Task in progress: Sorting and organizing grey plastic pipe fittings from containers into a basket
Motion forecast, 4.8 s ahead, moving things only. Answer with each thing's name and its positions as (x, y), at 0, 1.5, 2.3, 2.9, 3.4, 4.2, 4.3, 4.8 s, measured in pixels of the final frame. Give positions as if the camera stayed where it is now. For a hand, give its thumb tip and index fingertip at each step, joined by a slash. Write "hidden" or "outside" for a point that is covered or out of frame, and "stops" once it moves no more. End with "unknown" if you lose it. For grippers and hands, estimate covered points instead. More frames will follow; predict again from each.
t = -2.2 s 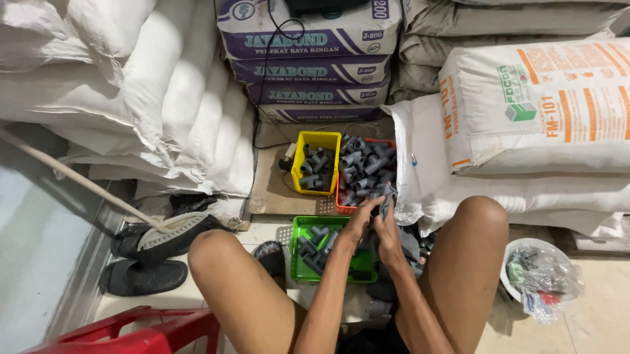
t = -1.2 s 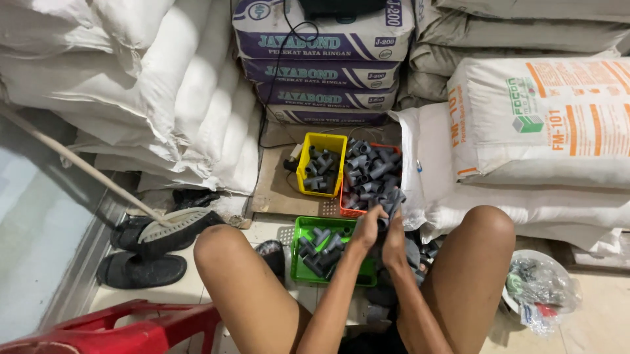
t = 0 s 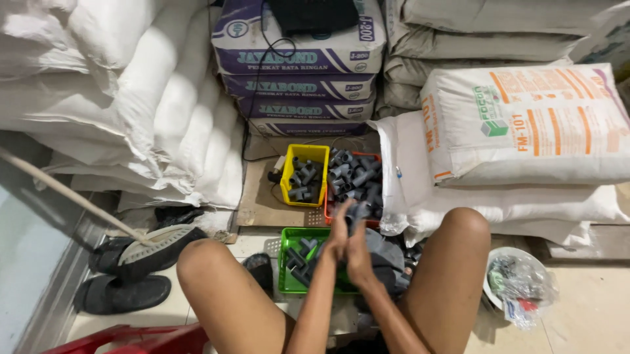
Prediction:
grey cloth: (382, 252) (398, 257) (388, 257) (380, 264) (371, 264) (382, 248) stops
grey plastic tee fitting: (352, 214) (373, 227) (369, 228) (357, 227) (331, 238) hidden hidden hidden
left hand: (352, 202)/(358, 203) (365, 215)/(369, 219) (368, 216)/(378, 215) (357, 223)/(355, 226) (342, 224)/(327, 234) (353, 215)/(338, 204) (349, 212)/(338, 206) (346, 214)/(343, 215)
right hand: (348, 232)/(353, 209) (404, 224)/(389, 231) (371, 217)/(363, 239) (361, 224)/(361, 226) (354, 244)/(361, 248) (422, 222)/(427, 217) (423, 225)/(426, 220) (413, 228)/(414, 220)

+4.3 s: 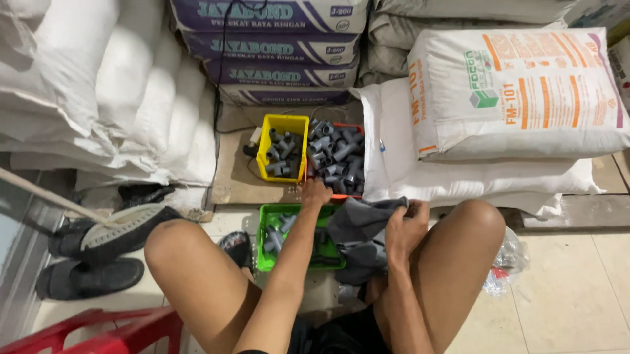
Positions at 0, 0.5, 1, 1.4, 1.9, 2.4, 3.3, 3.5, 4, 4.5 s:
grey cloth: (361, 231) (360, 232) (355, 232) (356, 231) (352, 224) (345, 213) (360, 219) (372, 225) (367, 225) (363, 222)
grey plastic tee fitting: hidden hidden hidden (311, 178) (333, 191) (349, 193) (346, 186) (352, 193) (346, 188) (339, 187)
left hand: (329, 189)/(317, 182) (325, 191)/(322, 192) (323, 193)/(318, 186) (324, 191)/(319, 190) (327, 195)/(338, 187) (365, 194)/(347, 205) (345, 173)/(351, 181) (355, 179)/(363, 187) (346, 173)/(359, 171) (346, 168)/(355, 173)
right hand: (404, 208)/(407, 203) (393, 210)/(395, 202) (386, 203)/(389, 200) (385, 202)/(387, 199) (352, 202)/(354, 193) (349, 201)/(355, 180) (367, 200)/(367, 196) (346, 209)/(354, 183) (331, 215)/(350, 180) (330, 213)/(333, 186)

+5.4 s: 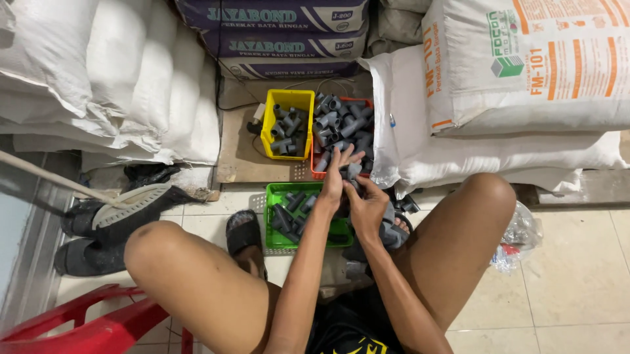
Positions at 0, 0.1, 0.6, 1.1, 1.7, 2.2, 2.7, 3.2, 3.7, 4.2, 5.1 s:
grey cloth: (379, 214) (380, 214) (380, 213) (362, 213) (364, 228) (369, 224) (369, 228) (374, 224) stops
grey plastic tee fitting: (351, 173) (352, 177) (358, 180) (367, 185) (378, 189) (346, 199) (328, 204) hidden hidden hidden hidden
left hand: (336, 148)/(353, 143) (346, 149)/(363, 150) (365, 159)/(371, 156) (384, 194)/(378, 168) (387, 188)/(376, 187) (354, 187)/(353, 191) (334, 196)/(331, 204) (351, 212)/(354, 196) (353, 209)/(353, 202) (363, 200)/(357, 181) (329, 165)/(323, 156)
right hand: (344, 184)/(352, 175) (343, 183)/(350, 175) (353, 189)/(356, 166) (384, 175)/(363, 169) (391, 174)/(390, 165) (403, 171)/(393, 179) (374, 214)/(378, 224) (376, 242)/(380, 239) (372, 239)/(378, 237) (368, 228)/(373, 224) (357, 227)/(357, 222)

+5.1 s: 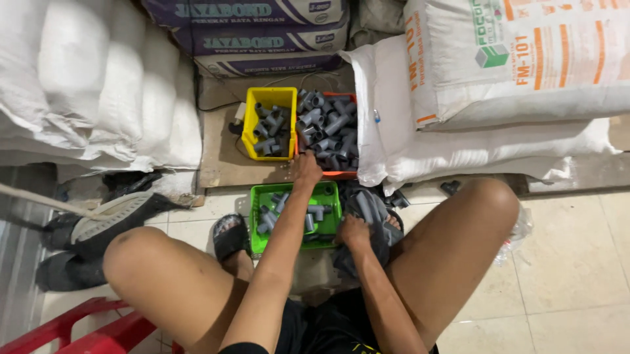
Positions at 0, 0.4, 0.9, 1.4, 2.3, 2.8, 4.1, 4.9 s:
grey cloth: (366, 226) (362, 225) (356, 235) (355, 220) (346, 215) (349, 219) (339, 212) (339, 212)
grey plastic tee fitting: (305, 155) (304, 150) (301, 158) (330, 197) (321, 191) (321, 183) (311, 182) (316, 179)
left hand: (315, 166)/(308, 157) (309, 160)/(307, 155) (296, 153)/(300, 156) (319, 183)/(323, 180) (305, 176)/(309, 173) (325, 179)/(315, 177) (300, 177)/(315, 184) (303, 174)/(306, 175)
right hand: (347, 229)/(347, 224) (347, 222)/(348, 224) (362, 200)/(360, 201) (330, 198)/(330, 175) (356, 186)/(356, 176) (327, 192)/(330, 176) (359, 187)/(353, 178) (362, 188)/(358, 180)

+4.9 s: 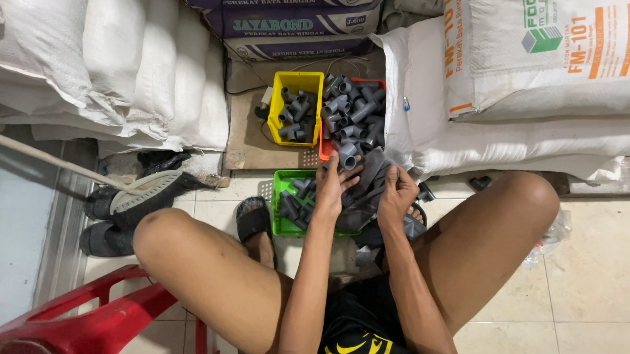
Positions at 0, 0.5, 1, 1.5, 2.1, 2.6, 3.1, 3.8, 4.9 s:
grey cloth: (368, 192) (368, 192) (367, 197) (368, 206) stops
grey plastic tee fitting: (346, 157) (352, 163) (347, 168) (346, 176) (336, 186) (342, 186) (341, 185) (344, 190) (346, 187)
left hand: (334, 151)/(336, 154) (349, 155)/(354, 167) (345, 158)/(340, 154) (327, 155)/(336, 178) (304, 170)/(345, 186) (319, 162)/(349, 187) (318, 159)/(349, 184) (333, 161)/(353, 185) (338, 156)/(347, 184)
right hand: (394, 168)/(389, 160) (383, 165)/(374, 155) (375, 167)/(369, 152) (358, 179)/(359, 169) (357, 186)/(360, 175) (376, 180)/(376, 177) (346, 196)/(351, 189) (358, 187)/(363, 182) (379, 189)/(372, 186)

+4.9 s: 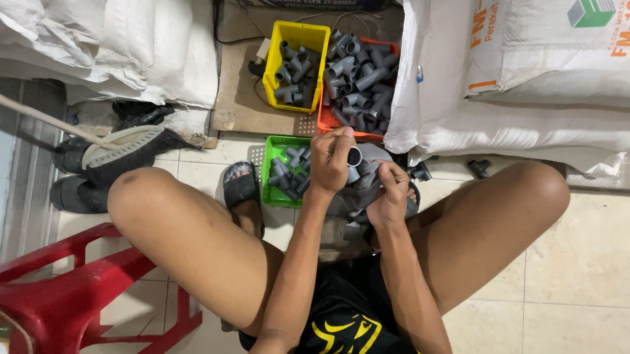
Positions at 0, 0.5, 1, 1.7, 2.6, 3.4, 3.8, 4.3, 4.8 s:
grey cloth: (364, 185) (366, 181) (371, 173) (375, 182) (370, 197) (360, 185) (357, 187) (361, 185) (363, 174)
grey plastic tee fitting: (351, 162) (349, 157) (324, 155) (355, 149) (354, 141) (346, 140) (359, 145) (355, 145) (334, 139)
left hand: (346, 126)/(352, 158) (343, 124)/(342, 157) (308, 118)/(314, 130) (338, 114)/(333, 122) (358, 158)/(350, 127) (340, 136)/(344, 137) (361, 148)/(368, 145) (361, 152)/(362, 152) (353, 134)/(351, 140)
right hand: (383, 165)/(375, 162) (349, 174)/(354, 167) (326, 166)/(317, 147) (347, 157)/(354, 145) (358, 141)/(365, 141) (377, 144)/(382, 133) (365, 166)/(361, 127) (372, 146)/(372, 137) (385, 151)/(385, 147)

